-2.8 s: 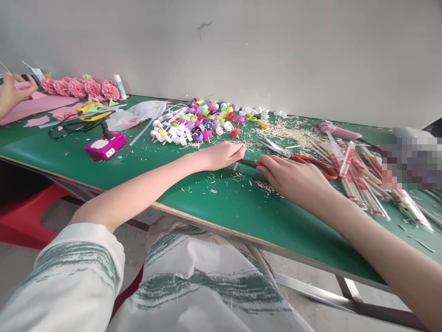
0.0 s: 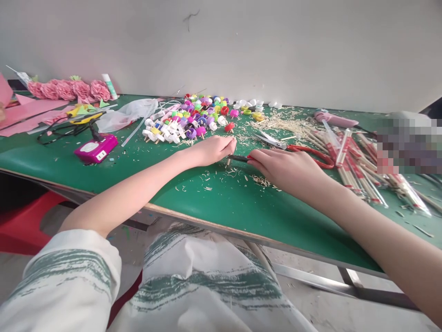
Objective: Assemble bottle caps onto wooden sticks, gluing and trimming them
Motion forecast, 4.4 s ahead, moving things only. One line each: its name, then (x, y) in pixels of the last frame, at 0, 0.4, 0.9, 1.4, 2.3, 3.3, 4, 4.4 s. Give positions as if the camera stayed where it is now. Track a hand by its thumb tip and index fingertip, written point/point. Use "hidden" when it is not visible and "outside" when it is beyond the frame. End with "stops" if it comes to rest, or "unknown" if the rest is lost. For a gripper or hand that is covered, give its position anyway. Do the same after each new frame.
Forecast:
red utility knife: (247, 160) (245, 160) (242, 165) (248, 159) (246, 159) (246, 160) (249, 156) (262, 157)
left hand: (238, 142)/(229, 156) (237, 142)/(228, 155) (239, 144)/(229, 157) (237, 143)/(228, 156) (244, 144)/(223, 157) (245, 145)/(218, 154) stops

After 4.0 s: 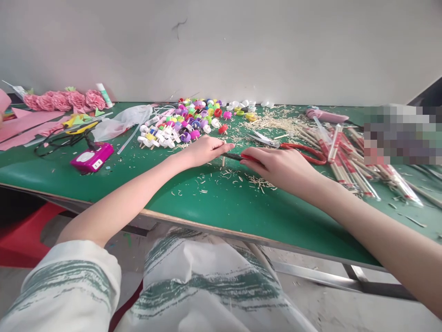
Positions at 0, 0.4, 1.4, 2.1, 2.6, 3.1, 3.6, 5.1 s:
red utility knife: (243, 158) (255, 158) (293, 132) (282, 134) (256, 161) (245, 164) (239, 164) (235, 171)
short wooden stick: (224, 159) (223, 156) hidden hidden (222, 150) (223, 157) stops
left hand: (238, 145)/(213, 156) (236, 143)/(213, 157) (245, 151)/(238, 160) (255, 159)/(250, 164) (233, 132)/(222, 154) (238, 141)/(219, 159) (241, 144)/(219, 161) (230, 141)/(218, 151)
right hand: (243, 161)/(244, 161) (251, 160)/(250, 159) (280, 136)/(280, 136) (269, 136)/(266, 135) (250, 164)/(246, 157) (255, 168)/(235, 155) (271, 165)/(231, 159) (246, 169)/(226, 163)

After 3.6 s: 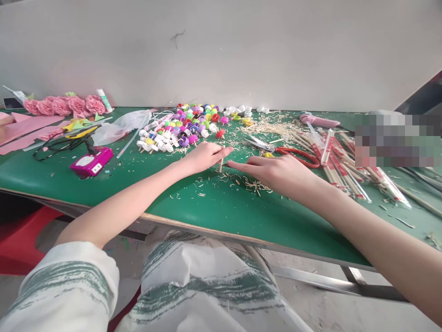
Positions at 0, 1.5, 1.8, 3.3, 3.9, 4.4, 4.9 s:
red utility knife: (236, 168) (233, 174) (232, 174) (279, 195) (261, 183) (288, 165) (281, 157)
left hand: (238, 149)/(217, 165) (228, 146)/(216, 155) (229, 147)/(216, 156) (227, 146)/(217, 155) stops
right hand: (267, 169)/(229, 163) (243, 173)/(224, 167) (244, 175)/(225, 168) (263, 195)/(270, 200) (247, 178)/(251, 185) (270, 147)/(276, 150) unknown

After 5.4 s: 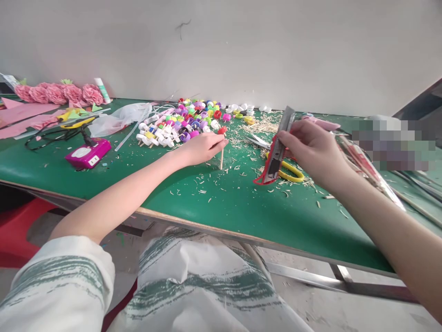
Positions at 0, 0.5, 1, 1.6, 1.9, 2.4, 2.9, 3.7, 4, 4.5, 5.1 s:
red utility knife: (278, 149) (265, 151) (267, 147) (271, 151) (295, 134) (244, 171) (235, 167) (232, 166) (231, 171) (235, 167) (233, 167)
left hand: (227, 142)/(215, 151) (227, 143)/(215, 152) (227, 142)/(215, 152) (224, 138)/(212, 148) (226, 139)/(213, 149) (231, 144)/(215, 152) stops
right hand: (277, 134)/(283, 139) (271, 136)/(278, 139) (271, 135)/(283, 138) (274, 135)/(285, 135) (294, 127)/(314, 127) (251, 171)/(245, 168) (241, 170)/(232, 162) (240, 170)/(230, 162) (239, 173)/(229, 167) (244, 172)/(230, 162) (240, 170)/(230, 161)

